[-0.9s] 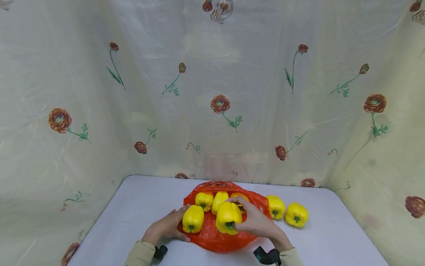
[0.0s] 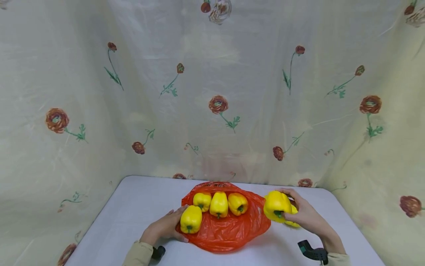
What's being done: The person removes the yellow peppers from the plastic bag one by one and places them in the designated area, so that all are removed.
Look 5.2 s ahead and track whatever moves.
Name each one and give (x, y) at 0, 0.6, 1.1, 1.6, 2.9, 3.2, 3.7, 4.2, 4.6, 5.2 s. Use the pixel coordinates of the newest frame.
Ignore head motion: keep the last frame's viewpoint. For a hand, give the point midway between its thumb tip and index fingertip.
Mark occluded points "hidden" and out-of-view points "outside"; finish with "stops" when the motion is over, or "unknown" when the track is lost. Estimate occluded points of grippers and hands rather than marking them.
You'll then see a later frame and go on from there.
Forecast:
yellow bell pepper: (277, 206) (303, 211) (318, 216) (323, 223) (316, 225) stops
right hand: (277, 198) (301, 201) (315, 206) (321, 211) (315, 215) (316, 213) (320, 211) (322, 204) (318, 196) (289, 185)

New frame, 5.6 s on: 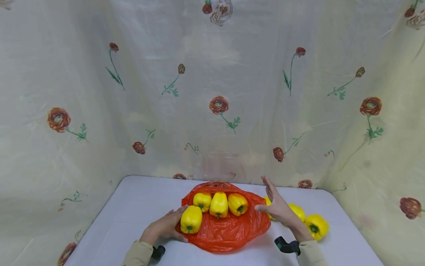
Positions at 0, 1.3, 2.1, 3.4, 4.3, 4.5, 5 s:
right hand: (260, 186) (218, 203) (205, 209) (199, 215) (200, 214) (201, 212) (204, 210)

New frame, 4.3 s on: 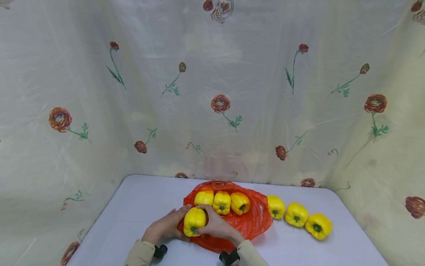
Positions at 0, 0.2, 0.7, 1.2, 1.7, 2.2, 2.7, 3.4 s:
yellow bell pepper: (195, 222) (196, 221) (200, 218) (215, 217) (230, 213) (254, 202) (283, 201) (329, 208)
right hand: (202, 213) (203, 212) (206, 209) (219, 208) (235, 205) (257, 195) (284, 194) (328, 200)

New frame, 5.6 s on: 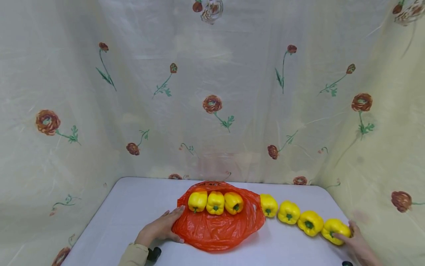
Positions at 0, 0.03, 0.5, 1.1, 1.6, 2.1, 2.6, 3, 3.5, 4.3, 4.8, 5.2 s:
right hand: (339, 221) (339, 221) (345, 219) (341, 200) (301, 188) (266, 195) (249, 193) (244, 183) (237, 185) (236, 194) (234, 202) (235, 202)

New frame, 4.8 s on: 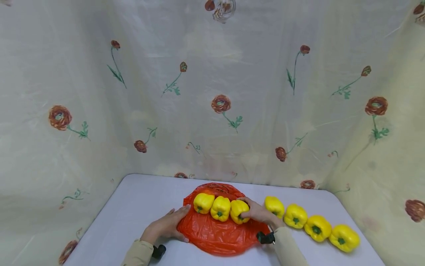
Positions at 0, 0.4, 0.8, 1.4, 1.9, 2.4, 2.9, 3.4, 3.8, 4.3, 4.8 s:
yellow bell pepper: (240, 211) (240, 212) (241, 208) (241, 202) (241, 202) (250, 201) (269, 206) (284, 215) (289, 225) (291, 236) (289, 240)
right hand: (240, 203) (240, 203) (242, 200) (242, 194) (242, 194) (251, 193) (269, 197) (284, 205) (287, 214) (290, 224) (288, 227)

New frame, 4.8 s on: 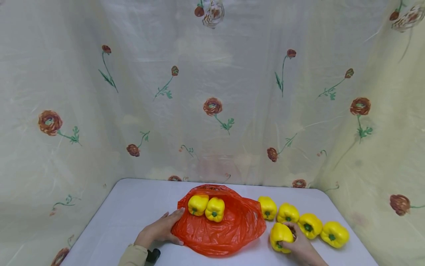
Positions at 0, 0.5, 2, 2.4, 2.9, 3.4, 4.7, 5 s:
right hand: (281, 226) (281, 226) (279, 200) (266, 190) (250, 186) (235, 186) (222, 199) (221, 201)

